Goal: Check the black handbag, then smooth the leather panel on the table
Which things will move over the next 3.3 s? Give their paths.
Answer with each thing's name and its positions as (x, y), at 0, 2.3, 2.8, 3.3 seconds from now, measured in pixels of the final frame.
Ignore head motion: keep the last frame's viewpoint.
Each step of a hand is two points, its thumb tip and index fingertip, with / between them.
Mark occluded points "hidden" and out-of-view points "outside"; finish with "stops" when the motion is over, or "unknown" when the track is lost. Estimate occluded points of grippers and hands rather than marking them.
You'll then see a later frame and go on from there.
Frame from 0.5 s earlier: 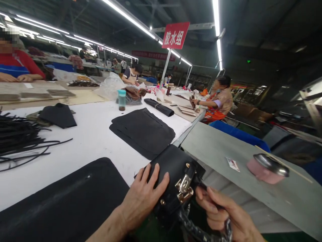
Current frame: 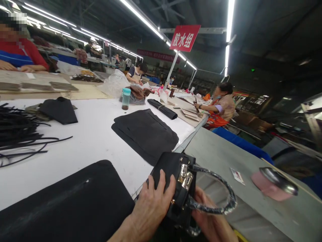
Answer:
black handbag with gold clasp: (174, 185) (168, 154) (164, 161) (166, 169)
left hand: (160, 192)/(172, 177) (169, 160)/(175, 162) (161, 161)/(166, 166) (161, 159)/(163, 168)

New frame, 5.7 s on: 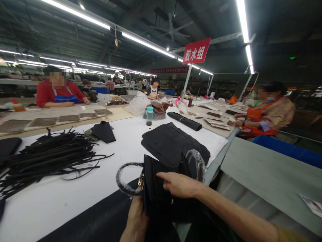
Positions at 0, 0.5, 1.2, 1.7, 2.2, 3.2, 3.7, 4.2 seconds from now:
black handbag with gold clasp: (165, 188) (165, 181) (170, 189) (167, 185) (190, 190) (182, 171) (183, 199) (174, 194)
left hand: (150, 179)/(150, 172) (149, 177)/(150, 174) (155, 179)/(154, 176) (156, 178)/(157, 177) (183, 170)/(184, 178) (180, 169)/(178, 177) (163, 177)/(165, 182) (161, 181)/(162, 178)
right hand: (166, 188)/(157, 178) (170, 188)/(157, 182) (173, 179)/(165, 171) (166, 181)/(160, 176) (184, 172)/(183, 176) unknown

